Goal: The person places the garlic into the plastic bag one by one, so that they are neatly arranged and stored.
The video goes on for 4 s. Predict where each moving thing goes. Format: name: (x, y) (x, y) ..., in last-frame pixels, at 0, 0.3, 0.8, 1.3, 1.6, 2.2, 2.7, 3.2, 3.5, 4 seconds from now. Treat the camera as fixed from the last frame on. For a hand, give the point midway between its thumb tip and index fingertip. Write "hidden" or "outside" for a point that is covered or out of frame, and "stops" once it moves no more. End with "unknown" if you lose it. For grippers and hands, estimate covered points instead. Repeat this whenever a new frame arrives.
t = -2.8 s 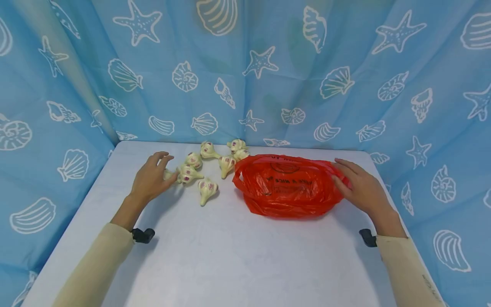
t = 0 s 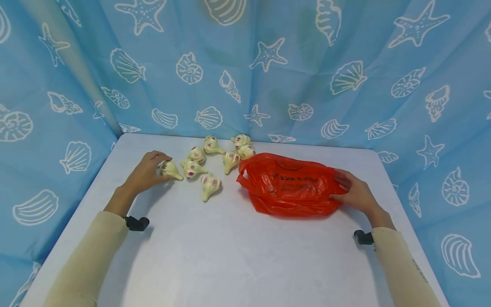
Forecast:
white garlic bulb: (170, 169) (171, 171) (170, 170) (168, 159) (171, 163) (164, 165) (163, 164) (162, 163) (161, 159) (160, 158)
left hand: (178, 169) (179, 171) (177, 171) (177, 160) (178, 162) (170, 165) (169, 164) (168, 162) stops

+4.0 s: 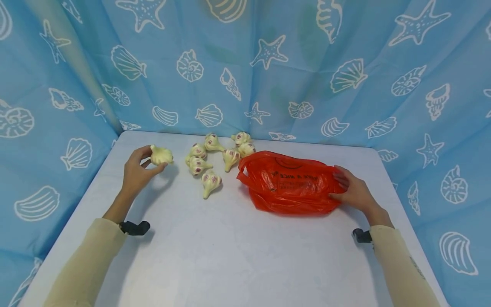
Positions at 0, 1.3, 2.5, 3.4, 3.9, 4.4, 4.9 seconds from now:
white garlic bulb: (161, 156) (217, 141) (278, 159) (277, 171) (273, 169) (270, 170) (268, 167)
left hand: (167, 156) (222, 143) (282, 159) (283, 169) (278, 168) (275, 169) (270, 165)

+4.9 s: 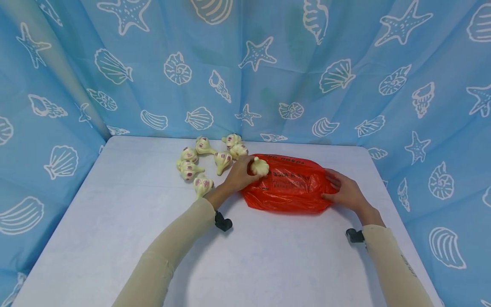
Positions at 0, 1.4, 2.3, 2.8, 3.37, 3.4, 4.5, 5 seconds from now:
left hand: (262, 167) (261, 167) (262, 167) (262, 166) (261, 164) (261, 164) (252, 156) (231, 152)

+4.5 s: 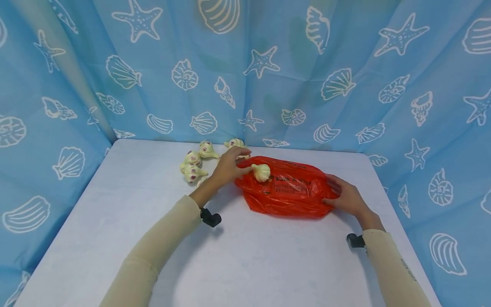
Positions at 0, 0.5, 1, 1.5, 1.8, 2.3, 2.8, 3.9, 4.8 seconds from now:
white garlic bulb: (192, 174) (192, 174) (192, 174) (192, 172) (192, 170) (192, 171) (191, 169) (187, 174) (182, 171)
left hand: (255, 160) (234, 155) (212, 165) (204, 171) (203, 168) (200, 169) (198, 170) (196, 173) (190, 170)

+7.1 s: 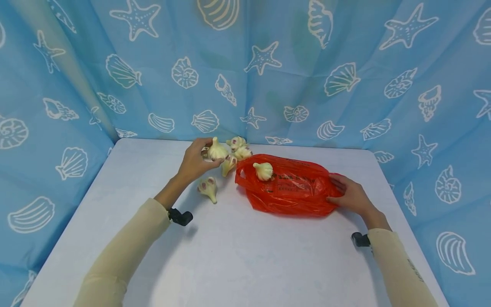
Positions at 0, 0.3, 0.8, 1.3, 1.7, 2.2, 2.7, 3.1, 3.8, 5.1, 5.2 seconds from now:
white garlic bulb: (218, 151) (231, 151) (252, 153) (267, 158) (280, 163) (287, 170) (285, 173) (278, 172) stops
left hand: (224, 151) (237, 150) (258, 152) (272, 157) (284, 162) (291, 168) (289, 171) (283, 170) stops

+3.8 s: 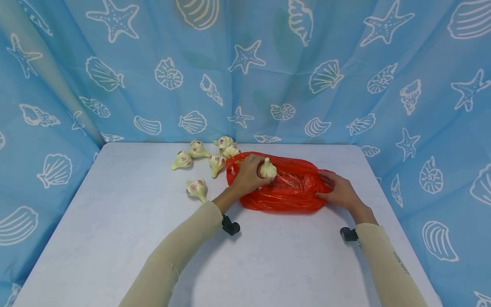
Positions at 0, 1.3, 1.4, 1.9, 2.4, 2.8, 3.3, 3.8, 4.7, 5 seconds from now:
left hand: (273, 169) (270, 169) (269, 168) (269, 168) (269, 167) (267, 165) (265, 163) (262, 161) (244, 151) (233, 153)

